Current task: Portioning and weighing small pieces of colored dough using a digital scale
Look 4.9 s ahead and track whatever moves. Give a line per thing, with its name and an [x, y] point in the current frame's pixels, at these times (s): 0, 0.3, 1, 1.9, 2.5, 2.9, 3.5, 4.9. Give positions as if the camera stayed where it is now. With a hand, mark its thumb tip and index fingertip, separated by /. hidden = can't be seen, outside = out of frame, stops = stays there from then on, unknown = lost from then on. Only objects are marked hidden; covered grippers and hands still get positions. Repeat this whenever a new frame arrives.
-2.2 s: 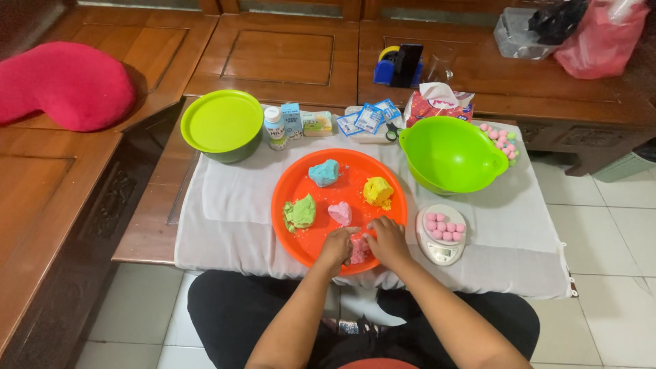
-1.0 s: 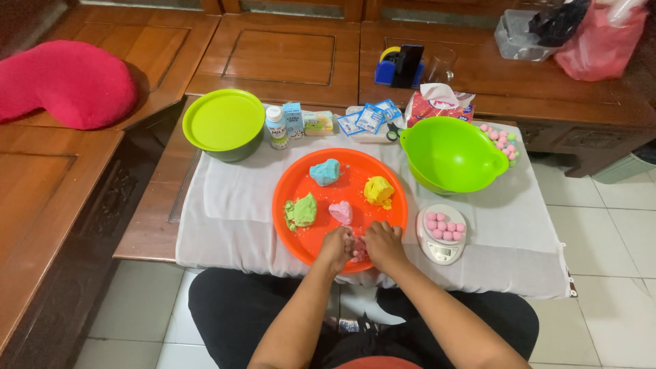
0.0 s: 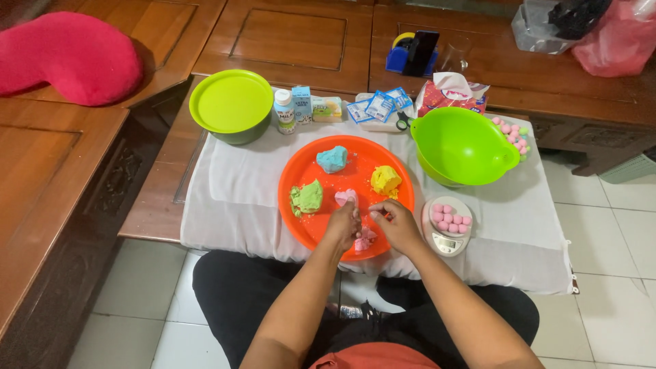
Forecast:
small pink dough ball: [356, 214] [363, 217] [372, 220] [352, 218] [366, 217] [369, 219] [347, 223] [365, 206]
left hand: [349, 196]/[354, 214] [356, 197]/[366, 215] [351, 211]/[360, 209] [345, 198]/[351, 216] [361, 206]/[369, 218] [357, 202]/[366, 213] [343, 205]/[351, 209] [359, 200]/[362, 208]
right hand: [371, 216]/[370, 211] [365, 225]/[363, 212] [372, 220]/[371, 220] [377, 217]/[378, 214] [366, 225]/[365, 217] [371, 218]/[370, 214] [375, 226]/[376, 222] [363, 210]/[364, 199]

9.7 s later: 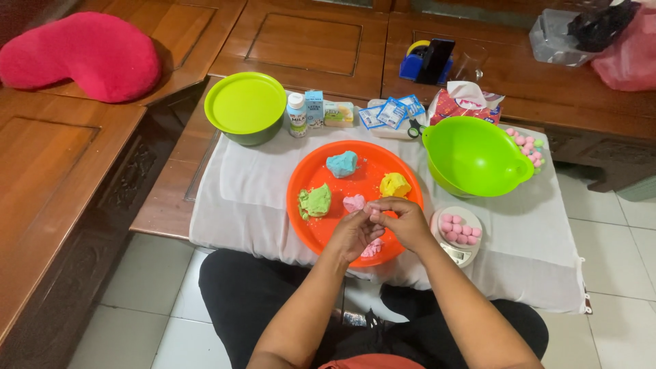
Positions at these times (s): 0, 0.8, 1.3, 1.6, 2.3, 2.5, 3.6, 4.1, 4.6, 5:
small pink dough ball: [374, 213] [374, 211] [374, 209] [375, 206] [446, 204] [478, 211] [473, 208] [470, 220] stops
crumbly pink dough portion: [372, 248] [372, 248] [372, 248] [372, 248] [372, 248] [372, 248] [372, 248] [364, 245] [361, 238] [362, 229]
left hand: [367, 203]/[371, 214] [366, 199]/[369, 209] [367, 199]/[367, 207] [368, 200]/[367, 207] [379, 227]/[371, 216] [378, 233]/[372, 227] [360, 221]/[358, 223] [359, 219]/[361, 241] [351, 209]/[366, 224] [351, 209]/[362, 227]
right hand: [370, 218]/[372, 206] [369, 214]/[370, 203] [370, 212]/[370, 201] [369, 214]/[374, 195] [441, 207]/[445, 200] [473, 217]/[474, 208] [469, 206]/[469, 202] [377, 246]/[370, 244] [370, 241]/[367, 234] [383, 219]/[378, 216]

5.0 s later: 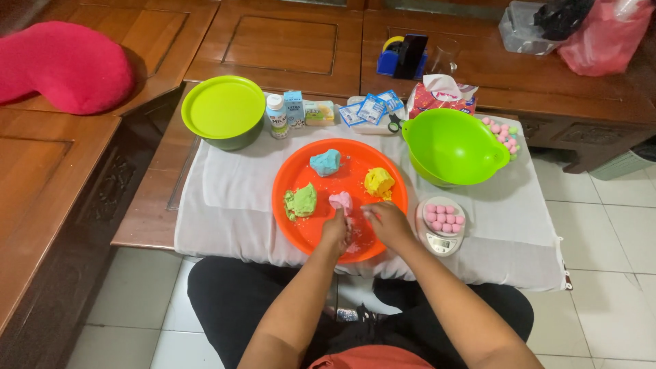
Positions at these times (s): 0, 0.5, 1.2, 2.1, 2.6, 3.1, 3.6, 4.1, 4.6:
left hand: [336, 206]/[348, 223] [337, 213]/[339, 212] [345, 215]/[347, 216] [340, 212]/[345, 221] [348, 218]/[349, 222] [340, 213]/[344, 230] [346, 229]/[350, 223] [345, 216]/[347, 215] [346, 216]/[350, 221]
right hand: [368, 214]/[363, 211] [362, 248]/[356, 248] [364, 225]/[362, 216] [363, 227]/[363, 225] [360, 227]/[364, 227] stops

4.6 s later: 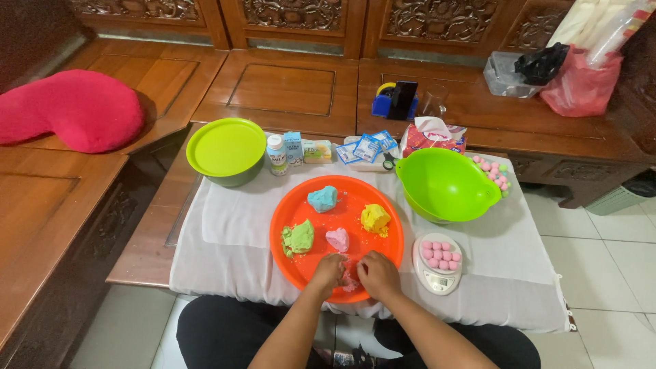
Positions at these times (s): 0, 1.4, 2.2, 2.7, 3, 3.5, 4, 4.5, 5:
crumbly pink dough portion: [345, 272] [344, 272] [344, 259] [348, 261] [347, 262] [327, 263] [307, 265] [314, 267] [339, 267]
left hand: [343, 253]/[347, 259] [339, 260]/[346, 259] [335, 237]/[346, 261] [348, 247]/[356, 266] [342, 247]/[352, 268] [316, 249]/[327, 266] [292, 248]/[305, 264] [303, 249]/[315, 259] [341, 253]/[342, 250]
right hand: [360, 265]/[362, 268] [359, 265]/[361, 269] [363, 257]/[362, 248] [350, 267]/[347, 260] [349, 266]/[348, 262] [356, 266]/[350, 255] [322, 263]/[321, 264] [344, 289]/[353, 286] [360, 281]/[362, 275]

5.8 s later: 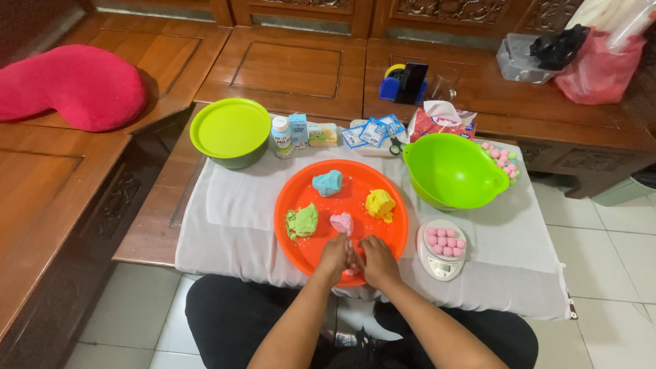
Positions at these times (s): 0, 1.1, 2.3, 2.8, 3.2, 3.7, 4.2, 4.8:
crumbly pink dough portion: [350, 254] [347, 254] [346, 237] [357, 243] [358, 244] [342, 249] [346, 240] [354, 236]
left hand: [344, 231]/[351, 248] [339, 230]/[342, 241] [342, 221]/[348, 238] [354, 227]/[362, 243] [350, 230]/[360, 241] [342, 228]/[350, 228] [340, 225]/[344, 239] [349, 227]/[351, 233]
right hand: [357, 254]/[360, 248] [357, 257]/[361, 253] [361, 236]/[362, 228] [358, 247]/[357, 240] [361, 243]/[357, 242] [364, 257]/[362, 253] [361, 242]/[361, 235] [355, 239]/[350, 228]

